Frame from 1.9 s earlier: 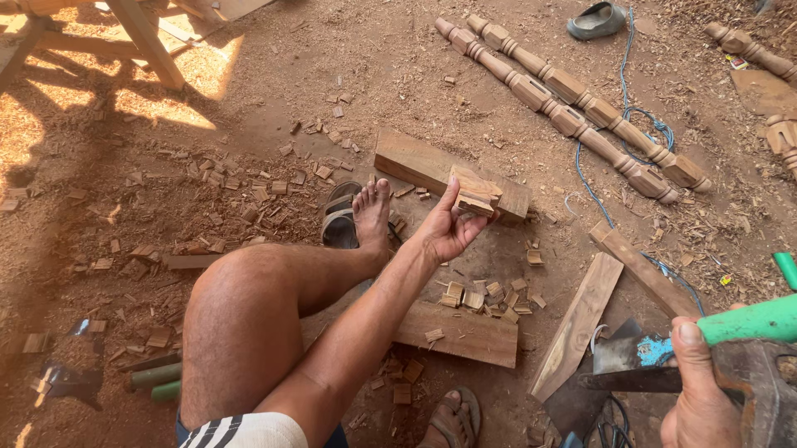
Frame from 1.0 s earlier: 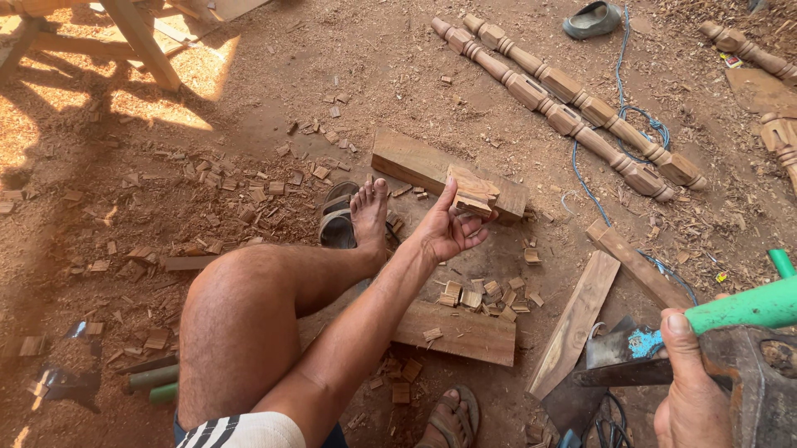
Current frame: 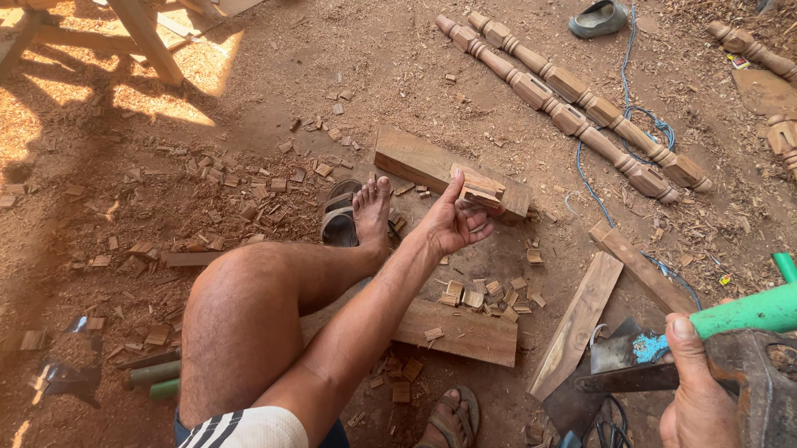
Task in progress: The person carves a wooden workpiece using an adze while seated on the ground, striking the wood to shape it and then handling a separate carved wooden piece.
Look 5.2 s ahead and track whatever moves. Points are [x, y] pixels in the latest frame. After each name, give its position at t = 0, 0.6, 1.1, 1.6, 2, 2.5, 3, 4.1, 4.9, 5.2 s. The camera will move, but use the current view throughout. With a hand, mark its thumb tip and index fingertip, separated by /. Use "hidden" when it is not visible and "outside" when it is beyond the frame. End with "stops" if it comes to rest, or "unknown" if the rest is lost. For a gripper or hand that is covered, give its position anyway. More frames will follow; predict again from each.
carved wooden workpiece with mortise slots: [478, 189] [477, 190] [473, 223] [487, 253] [515, 180] [440, 206] [460, 212] [445, 221] [460, 247] [452, 240]
green-handled chisel: [707, 326] [705, 324] [712, 323] [712, 303] [714, 340] [714, 334] [683, 317] [650, 327] [702, 315] [693, 291]
adze with dark handle: [755, 376] [753, 376] [759, 383] [731, 397] [742, 401] [746, 390] [713, 360] [640, 357] [738, 368] [711, 377]
left hand: [454, 173]/[486, 192] [453, 172]/[485, 194] [468, 258]/[475, 239] [493, 245]/[487, 218] [529, 204]/[502, 171] [435, 227]/[421, 214] [446, 241]/[437, 212] [432, 294]/[420, 254] [442, 323]/[424, 279] [433, 307]/[419, 296]
right hand: [679, 320]/[726, 309] [676, 323]/[722, 303] [679, 322]/[715, 303] [677, 299]/[683, 300] [686, 351]/[684, 321] [688, 312]/[703, 296] [667, 319]/[688, 320] [660, 305]/[681, 303] [683, 316]/[717, 315] [659, 310]/[687, 305]

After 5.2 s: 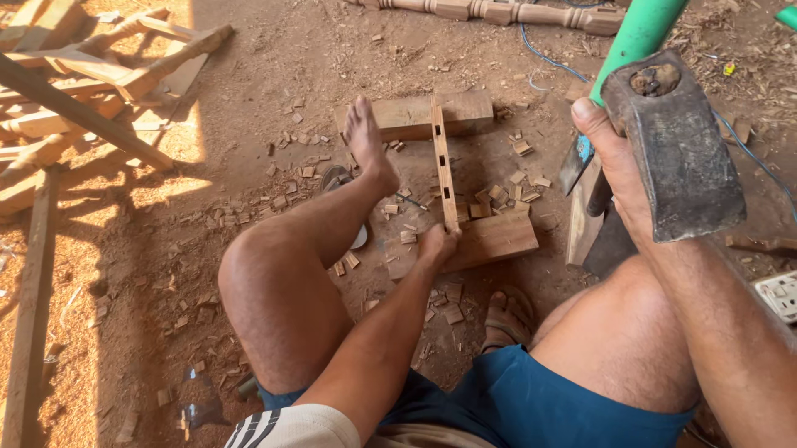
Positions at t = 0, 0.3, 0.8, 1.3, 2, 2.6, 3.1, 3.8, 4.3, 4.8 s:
carved wooden workpiece with mortise slots: [443, 164] [452, 198] [435, 139] stops
green-handled chisel: [614, 77] [605, 88] [552, 113] [475, 168] [481, 196] [474, 195] [472, 201] [470, 208] [471, 208] [484, 201]
adze with dark handle: [673, 149] [668, 154] [614, 165] [588, 190] [582, 130] [562, 121] [558, 142] [506, 174] [514, 171] [573, 133]
left hand: [462, 232]/[449, 229] [464, 233]/[454, 244] [490, 187]/[499, 157] [488, 175]/[494, 149] [482, 220]/[497, 199] [477, 218]/[483, 204] [477, 222]/[482, 208] [474, 229]/[494, 206] [477, 228]/[487, 210] [485, 222]/[497, 205]
right hand: [589, 116]/[621, 93] [581, 123]/[615, 96] [539, 154]/[557, 137] [516, 190]/[529, 164] [544, 164]/[561, 180] [533, 154]/[545, 151] [510, 187]/[516, 166] [495, 191]/[500, 183] [517, 200]/[523, 190] [547, 166]/[555, 150]

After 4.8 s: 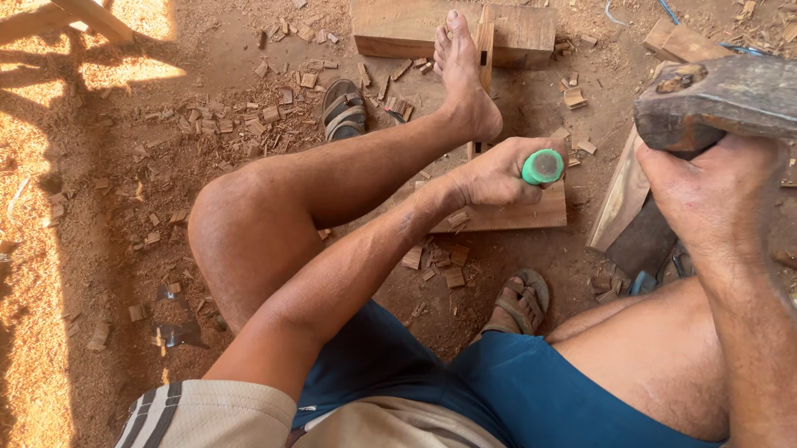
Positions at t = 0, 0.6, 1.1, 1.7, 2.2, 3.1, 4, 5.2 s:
green-handled chisel: [540, 168] [529, 148] [528, 151] [521, 160] [516, 164] [536, 156] [533, 153] [512, 165]
adze with dark handle: [716, 102] [707, 111] [691, 118] [669, 154] [587, 144] [705, 133] [708, 118] [578, 150]
left hand: [536, 195]/[557, 176] [530, 178]/[539, 162] [525, 182]/[534, 167] [521, 194]/[531, 177] [517, 197]/[550, 173] [531, 188]/[546, 169] [527, 184]/[537, 168] [515, 193]/[546, 167]
right hand: [655, 144]/[675, 122] [629, 146]/[656, 120] [625, 132]/[645, 103] [608, 151]/[608, 144] [576, 158]/[587, 155] [620, 135]/[643, 112] [618, 144]/[647, 123] [564, 184]/[575, 171]

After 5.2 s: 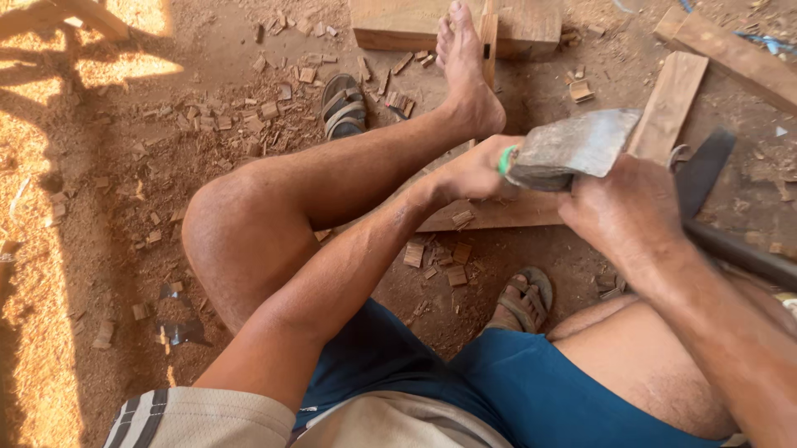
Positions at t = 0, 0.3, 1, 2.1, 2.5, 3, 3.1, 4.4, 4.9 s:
green-handled chisel: [508, 163] [522, 163] [542, 162] [539, 163] [532, 152] [529, 160] [532, 159] [510, 166] [531, 211]
adze with dark handle: [575, 149] [703, 178] [683, 125] [686, 130] [677, 131] [673, 156] [675, 159] [584, 149] [588, 175]
left hand: [511, 192]/[543, 165] [518, 194]/[533, 176] [533, 191]/[564, 159] [534, 192]/[557, 173] [523, 184]/[533, 170] [527, 192]/[546, 175] [530, 193]/[547, 176] [510, 198]/[543, 172] [523, 227]/[535, 210]
right hand: [561, 183]/[572, 171] [613, 134]/[638, 130] [591, 139]/[617, 119] [589, 148]/[613, 130] [579, 151]/[597, 130] [592, 143]/[600, 116] [591, 142]/[595, 118] [572, 188]/[579, 168] [583, 153]/[613, 160]

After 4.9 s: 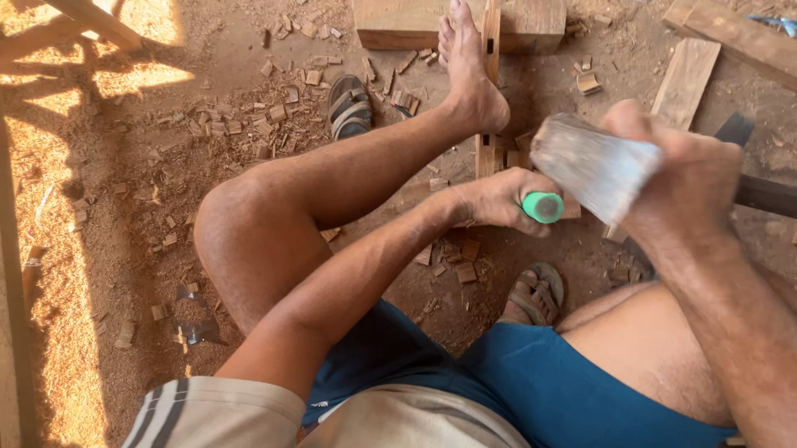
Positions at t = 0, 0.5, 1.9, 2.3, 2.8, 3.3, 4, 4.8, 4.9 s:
green-handled chisel: [540, 207] [509, 138] [488, 177] [484, 181] [481, 173] [465, 165] [465, 166] [483, 166] [487, 164]
adze with dark handle: [595, 168] [738, 89] [577, 145] [581, 156] [533, 155] [704, 110] [680, 118] [601, 155] [657, 166]
left hand: [533, 223]/[545, 206] [526, 172]/[532, 129] [501, 201]/[508, 180] [505, 202]/[521, 169] [493, 204]/[515, 173] [484, 193]/[483, 174] [481, 195]/[484, 177] [497, 195]/[506, 175] [505, 193]/[515, 170]
right hand: [590, 146]/[621, 152] [618, 119]/[652, 101] [552, 154]/[563, 139] [555, 164]/[564, 151] [569, 180]/[573, 177] [606, 138]/[627, 112] [589, 154]/[612, 121] [587, 130]/[590, 124] [586, 121]/[588, 117]

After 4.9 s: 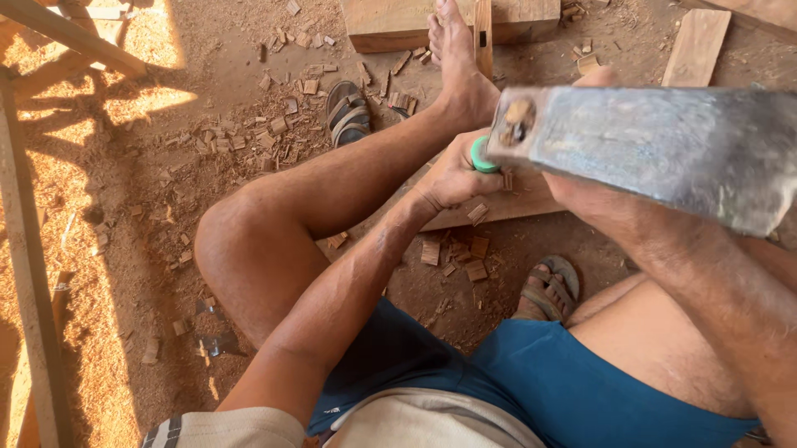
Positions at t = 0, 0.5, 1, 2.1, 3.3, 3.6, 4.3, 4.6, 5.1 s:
green-handled chisel: [482, 156] [455, 149] [455, 166] [458, 159] [480, 161] [485, 161] [485, 173] [483, 166] [448, 145]
adze with dark handle: [648, 147] [679, 129] [696, 95] [676, 113] [539, 142] [658, 162] [602, 180] [530, 146] [671, 116]
left hand: [503, 184]/[511, 159] [476, 175]/[475, 160] [475, 191]/[475, 176] [474, 189]/[477, 172] [504, 190]/[520, 166] [507, 189]/[518, 166] [515, 189]/[522, 161] [501, 187]/[515, 154] [474, 174]/[470, 151]
right hand: [569, 104]/[568, 100] [579, 129]/[599, 110] [596, 123]/[620, 93] [577, 153]/[591, 116] [566, 162]/[573, 154] [591, 106]/[590, 94] [535, 165]/[546, 147] [565, 148]/[577, 150] [554, 140]/[578, 107]

